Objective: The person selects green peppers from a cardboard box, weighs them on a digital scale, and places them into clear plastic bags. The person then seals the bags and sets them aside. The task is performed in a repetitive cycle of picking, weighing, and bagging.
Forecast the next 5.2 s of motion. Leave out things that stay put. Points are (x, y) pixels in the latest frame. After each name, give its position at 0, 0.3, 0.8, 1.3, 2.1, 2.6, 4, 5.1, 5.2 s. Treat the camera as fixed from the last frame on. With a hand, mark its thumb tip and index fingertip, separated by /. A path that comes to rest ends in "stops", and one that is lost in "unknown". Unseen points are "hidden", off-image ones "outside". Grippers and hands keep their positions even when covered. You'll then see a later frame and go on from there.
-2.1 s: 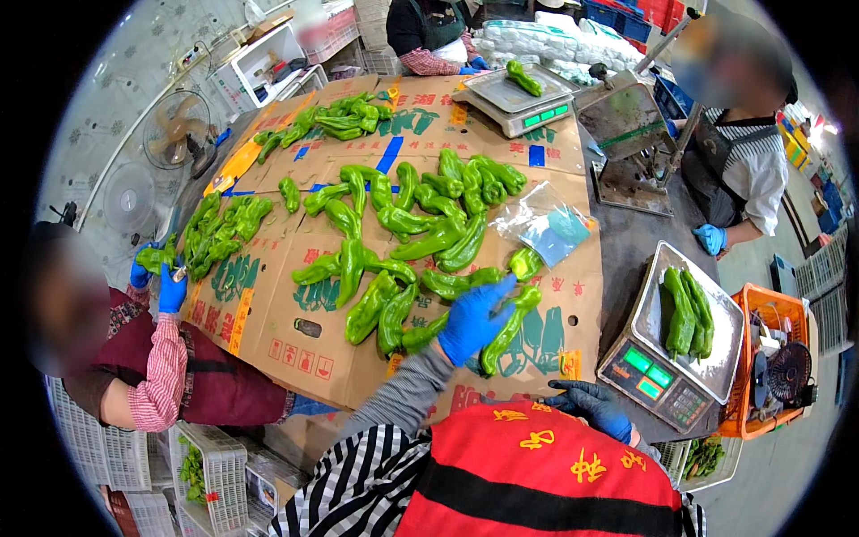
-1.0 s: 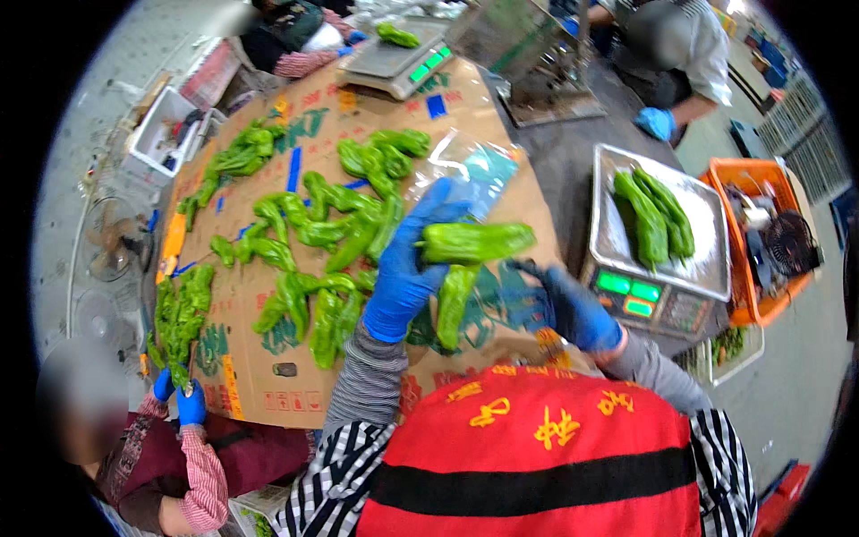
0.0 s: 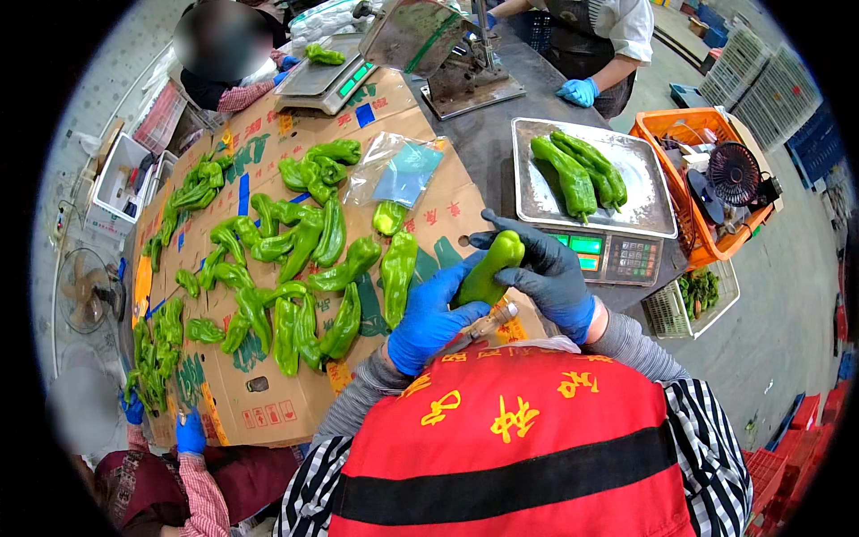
straight green pepper: (490, 271) (493, 281) (497, 289) (489, 276) (503, 273) (599, 181) (610, 193) stops
stack of clear plastic bags: (395, 172) (395, 172) (395, 172) (395, 172) (395, 172) (395, 172) (393, 176) (515, 265) (512, 262)
left hand: (486, 306)/(481, 260) (494, 311)/(492, 292) (494, 296)/(522, 293) (501, 309)/(515, 293) (487, 292)/(496, 272) (502, 310)/(510, 294) (384, 174)/(389, 178) (424, 294)/(418, 242) (437, 298)/(426, 240)
right hand: (501, 278)/(490, 216) (504, 266)/(491, 218) (512, 259)/(480, 239) (499, 297)/(478, 268) (497, 310)/(482, 265) (577, 154)/(584, 129) (518, 289)/(502, 278) (528, 243)/(519, 241) (526, 242)/(520, 240)

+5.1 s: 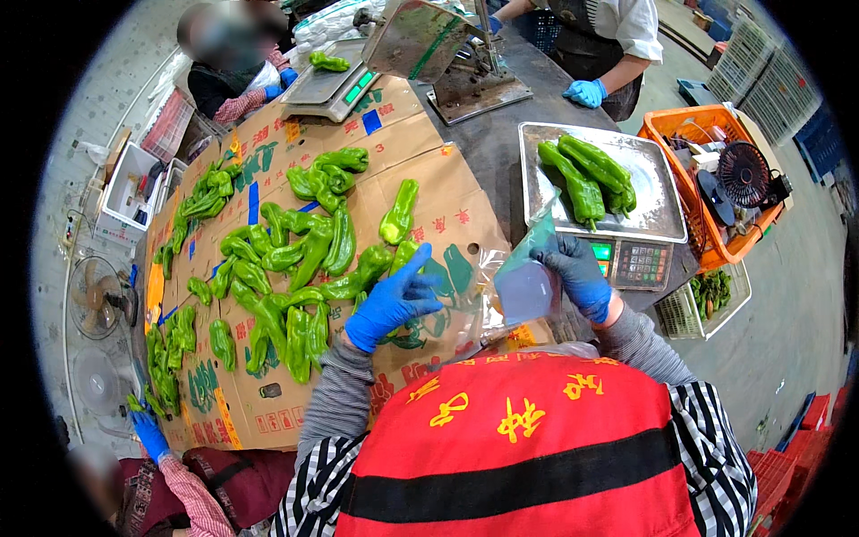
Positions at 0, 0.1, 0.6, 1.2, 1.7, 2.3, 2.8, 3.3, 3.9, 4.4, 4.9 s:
straight green pepper: (620, 199) (620, 199) (620, 199) (620, 199) (620, 199) (620, 199) (620, 199) (620, 199) (620, 199) (618, 188) (633, 175)
stack of clear plastic bags: (523, 275) (520, 273) (568, 240) (613, 228) (648, 218) (573, 127) (455, 169) stops
clear plastic bag with green label: hidden hidden hidden hidden hidden hidden (197, 207) (462, 236) (468, 212) (482, 153) (477, 187)
left hand: (434, 305)/(427, 252) (447, 308)/(435, 250) (428, 274)/(447, 262) (472, 277)/(550, 255) (532, 238)/(592, 230) (452, 247)/(462, 244) (229, 204)/(239, 185) (471, 306)/(459, 309) (439, 260)/(450, 256) (421, 227)/(441, 204) (475, 261)/(481, 249)
right hand: (537, 252)/(528, 250) (534, 252)/(528, 250) (609, 209)/(605, 196) (665, 219)/(630, 184) (648, 187)/(614, 159) (609, 140)/(582, 126) (524, 279)/(505, 275) (490, 303)/(495, 315) (516, 272)/(523, 274) (598, 187)/(606, 160) (637, 195)/(649, 183)

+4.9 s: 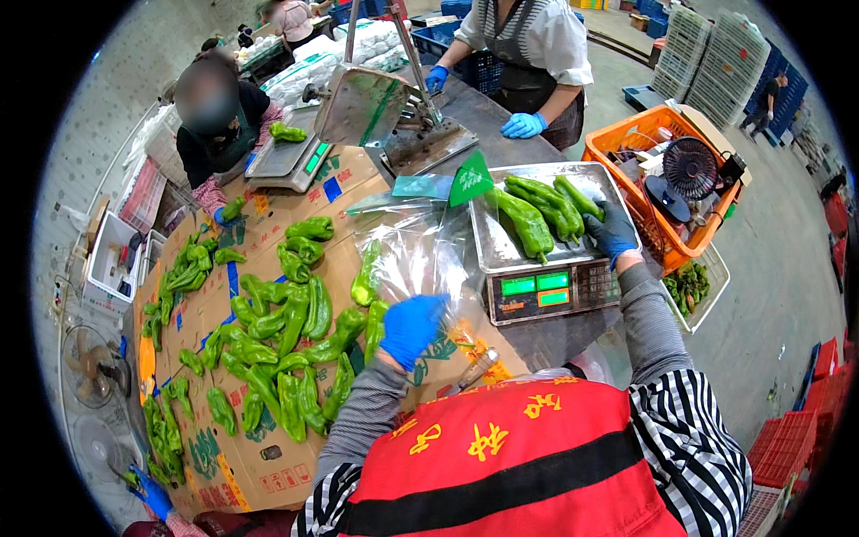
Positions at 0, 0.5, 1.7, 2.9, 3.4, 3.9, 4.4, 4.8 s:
broad green pepper: (523, 223) (522, 202) (445, 279) (430, 288) stops
pair of slender green peppers: (546, 205) (546, 205) (546, 205) (538, 197) (540, 297) (454, 323) (408, 308) (410, 310)
clear plastic bag with green label: (432, 242) (418, 231) (428, 260) (421, 280) (419, 281) (416, 286) (410, 285) (417, 289)
left hand: (440, 310)/(445, 298) (367, 234)/(374, 210) (477, 310)/(491, 277) (484, 336)/(493, 313) (492, 325)/(489, 300) (513, 331)/(520, 310) (499, 335)/(507, 310) (499, 340)/(506, 313)
right hand: (586, 217)/(597, 203) (531, 230)/(538, 192) (489, 303)/(474, 286) (550, 216)/(556, 182) (590, 297)/(567, 285) (510, 360)/(495, 343) (451, 335)/(441, 309) (565, 214)/(568, 176)

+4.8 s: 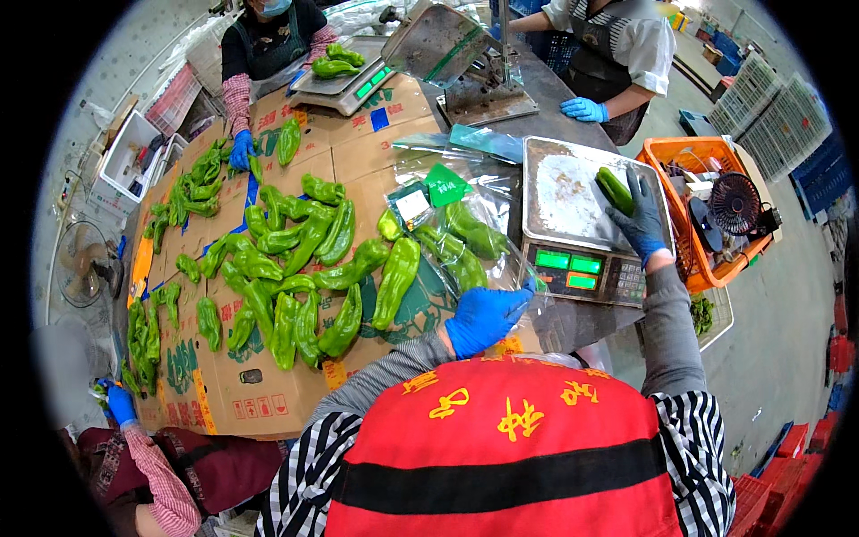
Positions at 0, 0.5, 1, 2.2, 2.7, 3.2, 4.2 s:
straight green pepper: (616, 192) (570, 315) (535, 311) hidden hidden hidden hidden
broad green pepper: (475, 231) (475, 231) (475, 231) (470, 182) (476, 162) (536, 113) hidden
pair of slender green peppers: (451, 256) (451, 256) (451, 256) (446, 203) (465, 184) (526, 119) hidden
curved green pepper: (352, 267) (352, 267) (352, 267) (352, 267) (352, 267) (352, 267) (368, 252)
clear plastic bag with green label: (454, 235) (449, 228) (453, 232) (460, 164) (480, 141) (536, 113) (561, 60)
left hand: (524, 309)/(538, 283) (520, 285)/(524, 258) (511, 284)/(520, 265) (438, 63)/(453, 61) (282, 127)/(318, 93) unknown
right hand: (613, 205)/(626, 170) (593, 303)/(573, 299) (546, 291)/(525, 293) (521, 118)/(515, 105) (514, 25)/(506, 26) (591, 81)/(588, 80) (498, 277)/(481, 242)

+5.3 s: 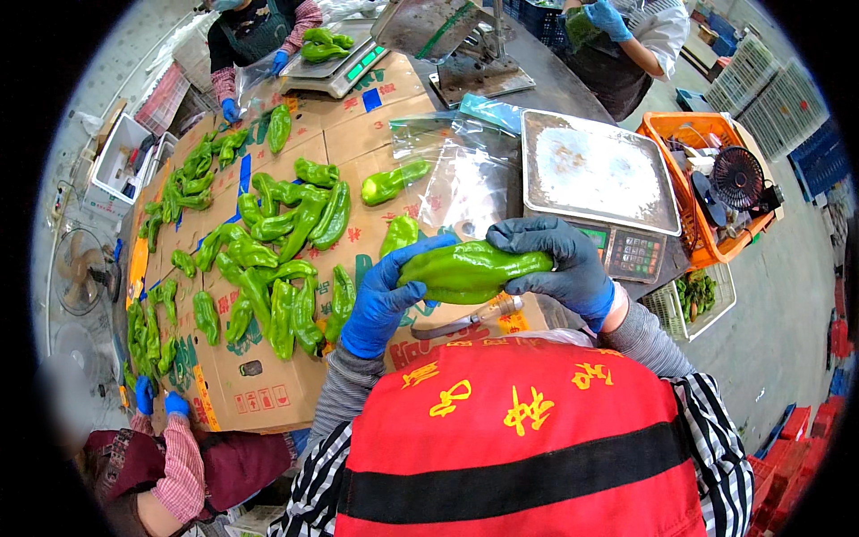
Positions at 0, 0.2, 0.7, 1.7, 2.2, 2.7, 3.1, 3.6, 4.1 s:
curved green pepper: (474, 270) (474, 263) (488, 270) (614, 167) (621, 159) stops
long wrinkled green pepper: (399, 236) (399, 236) (399, 236) (397, 258) (441, 274) (577, 159) (571, 167) stops
tapered green pepper: (340, 302) (340, 302) (340, 302) (340, 302) (340, 302) (340, 302) (340, 302) (362, 275) (356, 283)
left hand: (423, 287)/(434, 243) (448, 296)/(431, 222) (469, 295)/(461, 228) (393, 303)/(373, 267) (375, 280)/(400, 288) (392, 283)/(414, 277) (386, 307)/(374, 282) (356, 282)/(363, 266) (356, 284)/(342, 262)
right hand: (513, 293)/(503, 240) (522, 267)/(510, 237) (529, 270)/(508, 257) (625, 173)/(627, 166) (504, 284)/(483, 221) (580, 198)/(594, 158) (590, 190)/(593, 152) (500, 317)/(486, 299) (492, 325)/(478, 312)

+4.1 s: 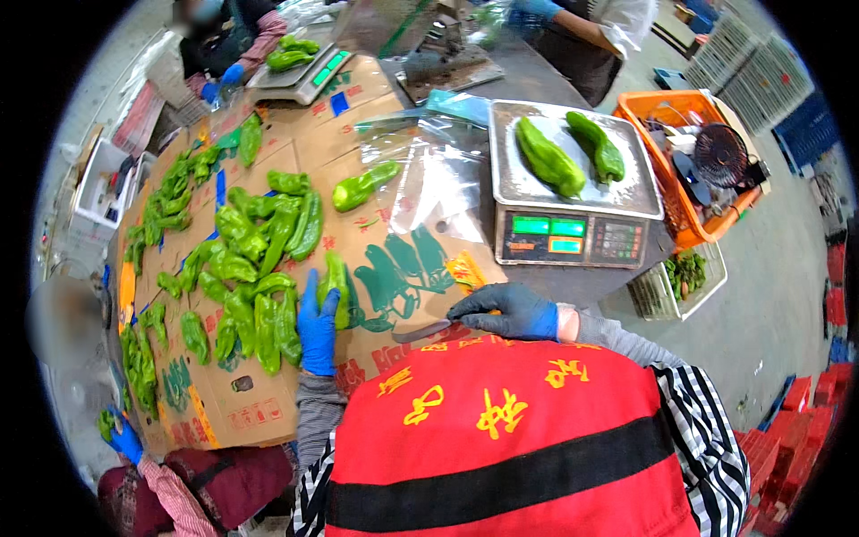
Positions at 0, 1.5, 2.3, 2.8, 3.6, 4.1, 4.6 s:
tapered green pepper: (336, 289) (573, 140) stops
clear plastic bag with green label: hidden hidden (427, 186) (432, 196) (418, 188) (431, 190) (388, 170)
left hand: (336, 289)/(321, 268) (416, 260)/(427, 246) (398, 258)/(393, 258) (473, 291)/(460, 252) (435, 265)/(435, 250) (413, 267)/(415, 249) (322, 262)/(323, 226)
right hand: (473, 324)/(459, 311) (671, 190)/(666, 172) (501, 285)/(491, 280) (490, 264)/(480, 268) (453, 263)/(449, 264) (457, 263)/(452, 269) (555, 186)/(568, 141)

